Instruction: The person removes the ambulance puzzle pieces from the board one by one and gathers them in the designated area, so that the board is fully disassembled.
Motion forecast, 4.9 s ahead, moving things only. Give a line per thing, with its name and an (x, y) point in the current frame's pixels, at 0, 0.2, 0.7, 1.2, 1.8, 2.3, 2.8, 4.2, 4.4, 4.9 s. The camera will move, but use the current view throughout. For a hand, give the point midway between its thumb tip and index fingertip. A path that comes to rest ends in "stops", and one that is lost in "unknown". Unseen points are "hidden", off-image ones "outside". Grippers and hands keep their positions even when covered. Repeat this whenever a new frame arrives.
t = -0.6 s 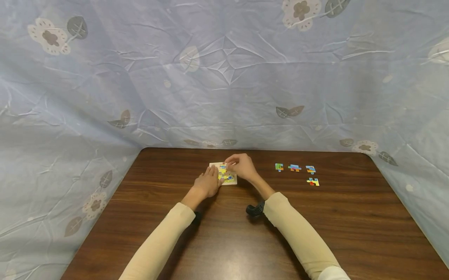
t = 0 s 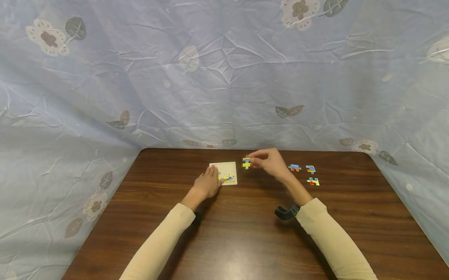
yellow and blue cross-shaped puzzle piece: (246, 163) (259, 163) (286, 167) (295, 176) (296, 178) stops
right hand: (248, 159) (261, 158) (287, 162) (297, 171) (298, 175) (298, 175) (298, 177) (288, 160) (271, 156) (231, 166)

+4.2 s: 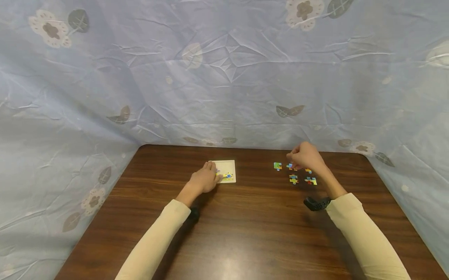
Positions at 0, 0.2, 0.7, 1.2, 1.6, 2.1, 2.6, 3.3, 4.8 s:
blue and white puzzle edge piece: (217, 171) (217, 171) (217, 171) (217, 171) (215, 171) (214, 171) (215, 170) (218, 165) (262, 172)
right hand: (287, 160) (271, 154) (231, 164) (218, 169) (216, 169) (216, 170) (217, 169) (220, 164) (263, 170)

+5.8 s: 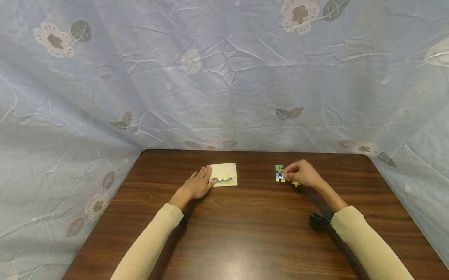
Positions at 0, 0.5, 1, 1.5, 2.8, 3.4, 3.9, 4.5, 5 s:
yellow-green and blue corner puzzle piece: (231, 180) (231, 180) (231, 180) (231, 180) (230, 177) (230, 174) (247, 169) (292, 175) (316, 190)
right hand: (283, 175) (283, 175) (283, 176) (269, 170) (228, 177) (230, 171) (247, 165) (292, 171) (316, 185)

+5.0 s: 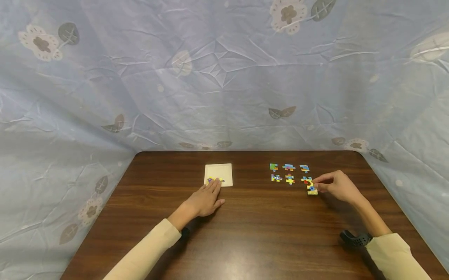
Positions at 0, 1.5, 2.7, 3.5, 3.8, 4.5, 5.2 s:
yellow puzzle edge piece with blue stripe: (220, 180) (220, 180) (218, 181) (218, 180) (226, 173) (269, 173) (293, 190)
right hand: (312, 183) (241, 167) (220, 181) (221, 179) (228, 172) (272, 170) (296, 187)

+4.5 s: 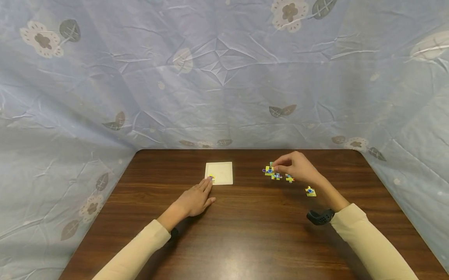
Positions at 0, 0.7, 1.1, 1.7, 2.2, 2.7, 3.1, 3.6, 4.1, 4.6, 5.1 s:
yellow puzzle edge piece with blue stripe: (269, 170) (293, 188) (294, 191) stops
yellow corner puzzle piece with purple wheel: (210, 179) (210, 179) (210, 179) (210, 179) (210, 179) (210, 179) (210, 179) (212, 179) (212, 177) (225, 168) (261, 175)
right hand: (272, 168) (295, 185) (296, 187) (296, 188) (272, 168) (231, 165) (215, 173) (211, 179) (212, 174) (226, 164) (261, 170)

